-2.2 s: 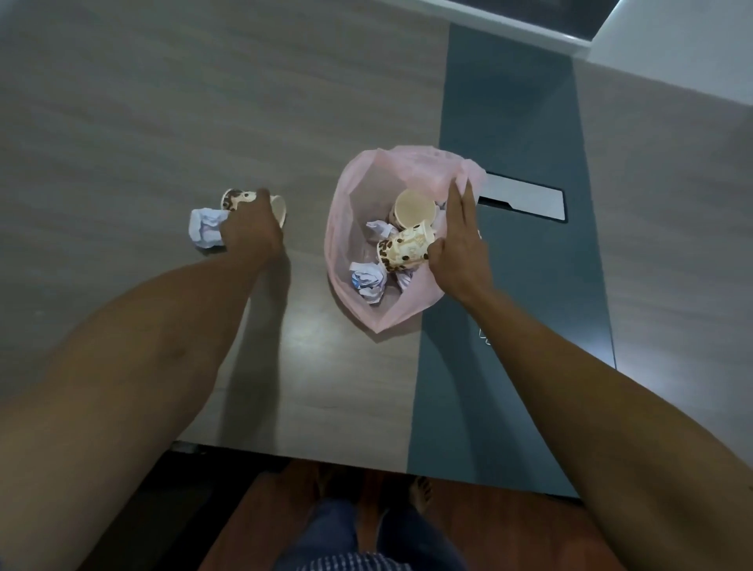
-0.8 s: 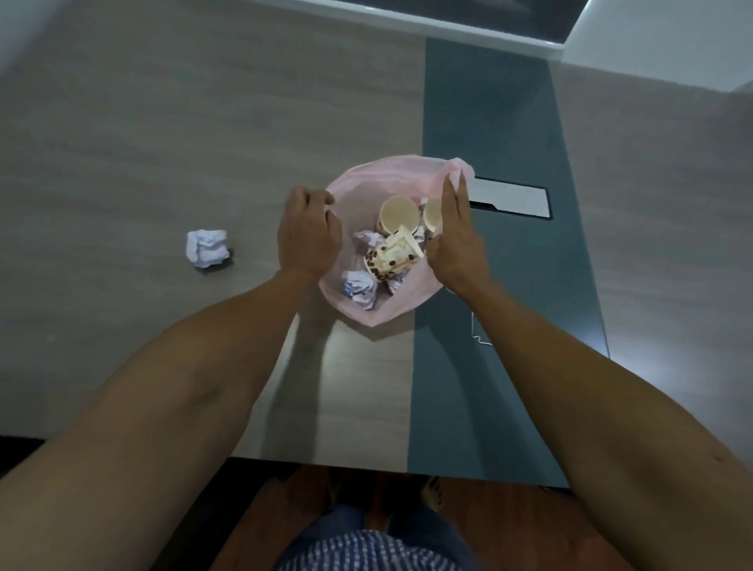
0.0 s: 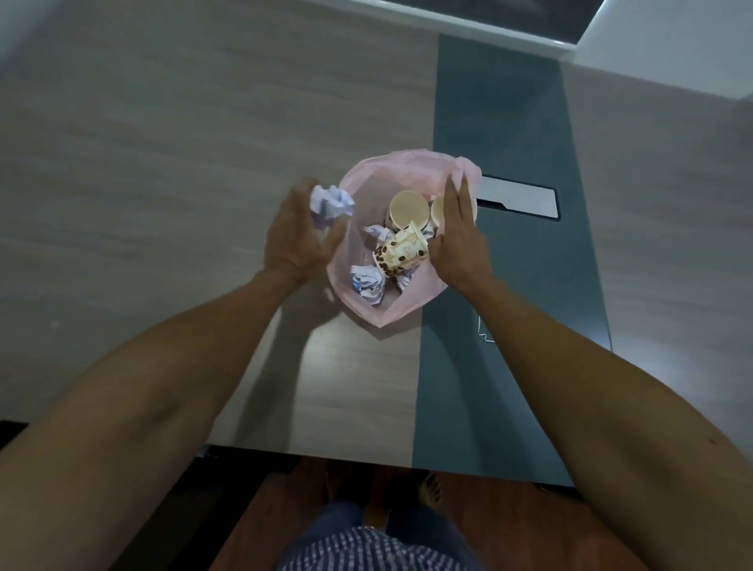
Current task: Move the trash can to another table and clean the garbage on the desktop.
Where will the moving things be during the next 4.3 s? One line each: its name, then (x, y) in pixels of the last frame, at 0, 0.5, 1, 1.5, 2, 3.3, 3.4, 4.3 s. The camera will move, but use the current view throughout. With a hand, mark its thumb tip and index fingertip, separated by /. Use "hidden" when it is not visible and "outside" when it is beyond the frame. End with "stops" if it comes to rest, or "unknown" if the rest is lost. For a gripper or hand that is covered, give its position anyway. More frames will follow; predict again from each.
pink plastic bag: (398, 235) (401, 234) (399, 235) (392, 197) (284, 219) (282, 232) stops
spotted paper cup: (439, 211) (439, 211) (439, 211) (432, 183) (312, 200) (299, 208) stops
crumpled paper ball: (331, 204) (380, 223) (380, 223) (356, 215) (226, 253) (215, 266) stops
black mesh office chair: hidden hidden hidden hidden (131, 548) (131, 548) outside outside
left hand: (342, 218)/(315, 185) (392, 225)/(371, 204) (339, 209)/(337, 193) (302, 164)/(311, 107) (168, 226)/(147, 142) outside outside outside
right hand: (440, 243)/(449, 176) (445, 242)/(460, 177) (460, 248)/(476, 183) (484, 224)/(499, 148) (368, 244)/(359, 159) (274, 440)/(242, 395) (266, 489)/(228, 441) outside

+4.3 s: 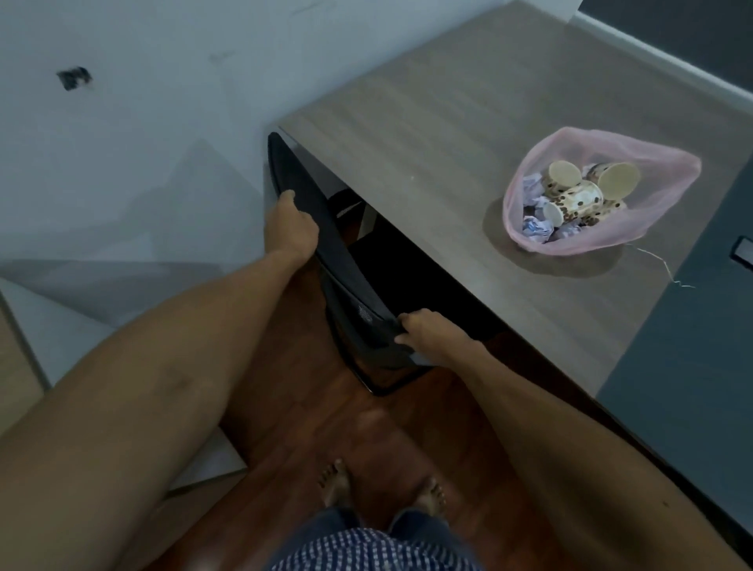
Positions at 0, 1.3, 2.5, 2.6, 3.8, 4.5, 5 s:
black mesh office chair: (347, 283) (281, 244) (308, 241) stops
crumpled paper ball: hidden (287, 283) (310, 296) (309, 297) (401, 192) (559, 175) (547, 182)
crumpled paper ball: hidden (309, 276) (309, 276) (309, 278) (488, 201) (635, 184) (606, 204)
left hand: (297, 212)/(285, 190) (213, 163)/(217, 148) (323, 295)/(298, 296) (319, 297)/(298, 296) (408, 212)/(393, 181) (568, 187)/(553, 161) (570, 172)/(567, 166)
right hand: (399, 335)/(404, 331) (288, 311)/(294, 316) (316, 278)/(315, 267) (311, 282)/(309, 270) (481, 210)/(497, 208) (632, 189)/(645, 185) (634, 188)/(641, 180)

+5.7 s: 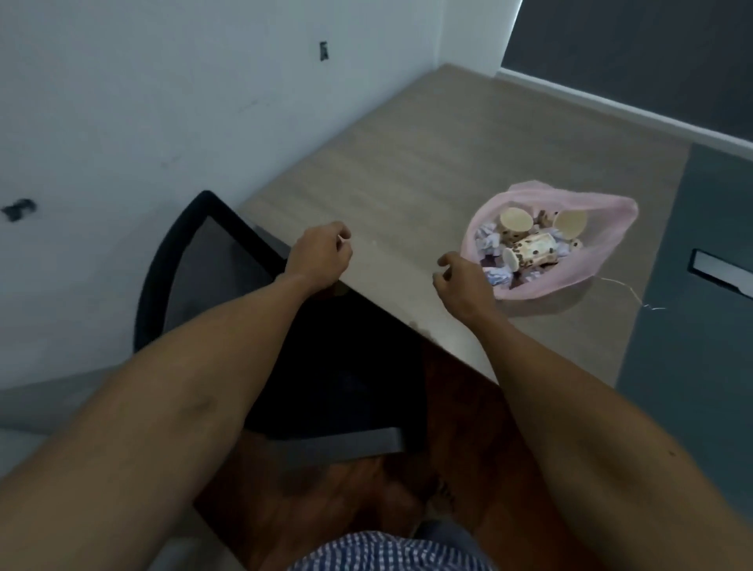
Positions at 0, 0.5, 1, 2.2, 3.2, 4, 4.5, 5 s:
black mesh office chair: (288, 341) (267, 343) (268, 331) (357, 369) (374, 353) (390, 360) stops
left hand: (347, 243)/(347, 237) (181, 291)/(181, 273) (157, 279)/(162, 262) (286, 319)/(274, 309) (322, 289)/(304, 273) (374, 290)/(361, 280) (457, 266)/(449, 255) (501, 235)/(501, 217)
right hand: (438, 277)/(442, 266) (275, 387)/(287, 348) (182, 421)/(218, 372) (403, 425)/(411, 412) (456, 380)/(470, 380) (499, 363)/(501, 365) (565, 306)/(572, 303) (593, 238)/(604, 227)

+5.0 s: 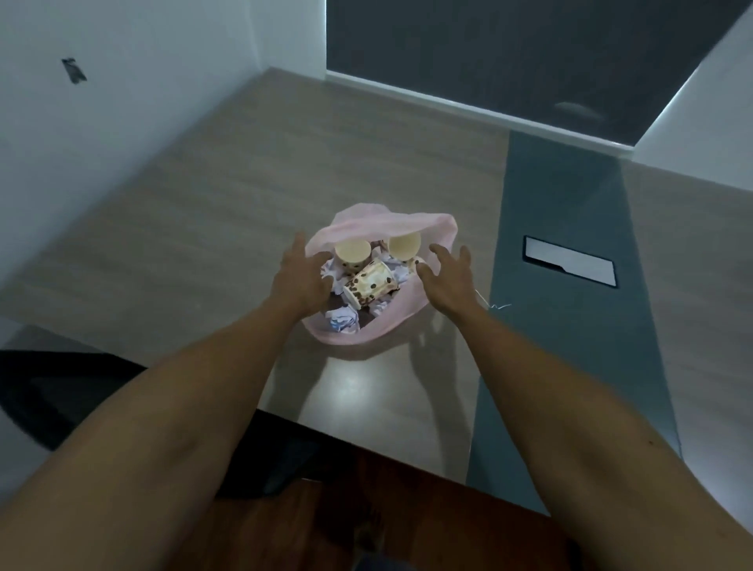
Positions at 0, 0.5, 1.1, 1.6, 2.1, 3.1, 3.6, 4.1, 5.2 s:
pink plastic bag: (374, 273) (377, 260) (235, 212) outside hidden hidden hidden hidden hidden
spotted paper cup: (401, 245) (400, 235) (250, 180) outside hidden hidden hidden hidden hidden
crumpled paper ball: (333, 271) (339, 273) (212, 259) outside hidden hidden hidden hidden hidden
crumpled paper ball: (400, 270) (402, 259) (272, 203) outside hidden hidden hidden hidden hidden
left hand: (328, 280)/(327, 256) (320, 251)/(324, 210) (128, 240)/(84, 153) unknown
right hand: (420, 264)/(431, 248) (432, 254)/(439, 207) (296, 186)/(281, 114) outside unknown

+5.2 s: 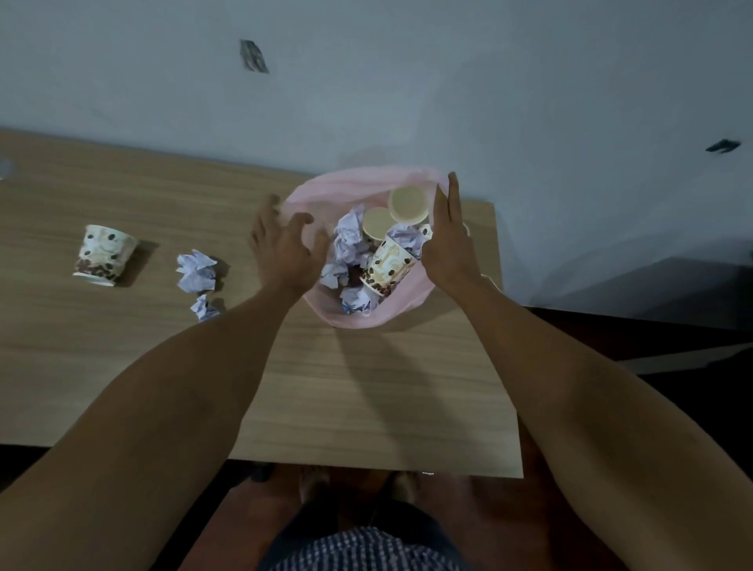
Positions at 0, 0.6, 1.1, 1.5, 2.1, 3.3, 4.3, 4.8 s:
pink plastic bag: (367, 244) (321, 208) (271, 216) (272, 219) (264, 216) stops
spotted paper cup: (408, 204) (343, 179) (314, 175) stops
crumpled paper ball: (334, 274) (290, 240) (253, 244) (253, 244) (253, 244) (253, 244) (253, 244) hidden
crumpled paper ball: (407, 237) (355, 207) (311, 211) stops
crumpled paper ball: (349, 230) (299, 208) (220, 196) stops
small crumpled paper ball: (205, 308) (205, 308) (205, 308) (220, 319) (256, 215) hidden (243, 218) hidden
crumpled paper ball: (196, 271) (196, 271) (196, 271) (196, 271) (196, 271) (263, 194) (243, 212) hidden
spotted paper cup: (105, 254) (105, 254) (105, 254) (105, 254) (105, 254) (105, 254) (101, 246) (240, 196)
left hand: (321, 234)/(309, 227) (231, 190)/(229, 145) (171, 243)/(172, 212) (226, 325)/(217, 310) (262, 230)/(249, 197) (270, 215)/(248, 182) (132, 264)/(100, 233) (244, 234)/(217, 204)
right hand: (439, 252)/(439, 185) (406, 212)/(397, 136) (350, 224)/(340, 155) (352, 227)/(340, 159) (344, 227)/(326, 160) (340, 216)/(332, 145) (328, 218)/(316, 151) (325, 216)/(319, 145)

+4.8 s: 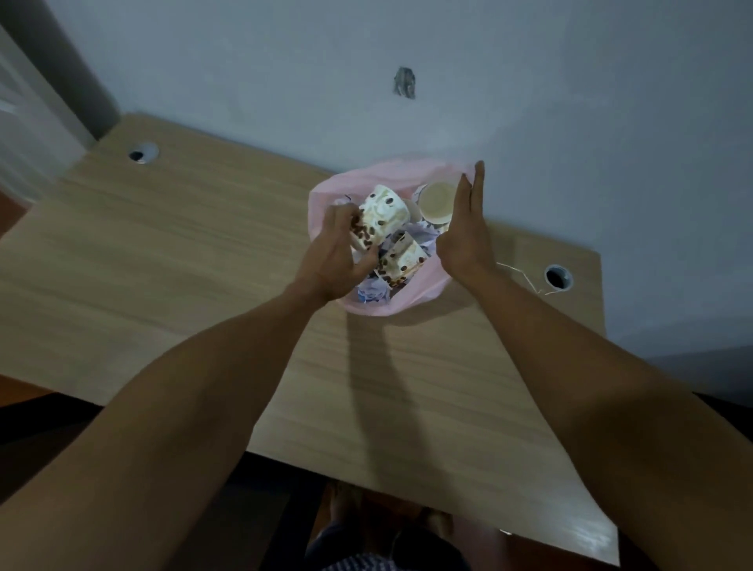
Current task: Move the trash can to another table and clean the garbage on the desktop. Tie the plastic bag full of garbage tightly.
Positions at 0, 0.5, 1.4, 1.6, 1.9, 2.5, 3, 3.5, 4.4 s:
pink plastic bag: (388, 233) (409, 230) (427, 220) (443, 226) (461, 235) (475, 241) (485, 234) (483, 233) (476, 263)
spotted paper cup: (380, 215) (401, 209) (419, 203) hidden hidden hidden hidden hidden hidden
left hand: (376, 252)/(355, 220) (376, 212)/(367, 208) (341, 119)/(336, 131) (307, 106)/(315, 78) (314, 135)/(307, 130) (341, 136)/(324, 125) (334, 104)/(350, 104) (352, 99)/(345, 102) (464, 200)/(470, 191)
right hand: (451, 247)/(464, 177) (470, 244)/(479, 177) (573, 200)/(555, 180) (623, 209)/(648, 153) (629, 225)/(640, 225) (689, 211)/(683, 198) (698, 205)/(688, 198) (669, 218)/(670, 229) (653, 243)/(635, 241)

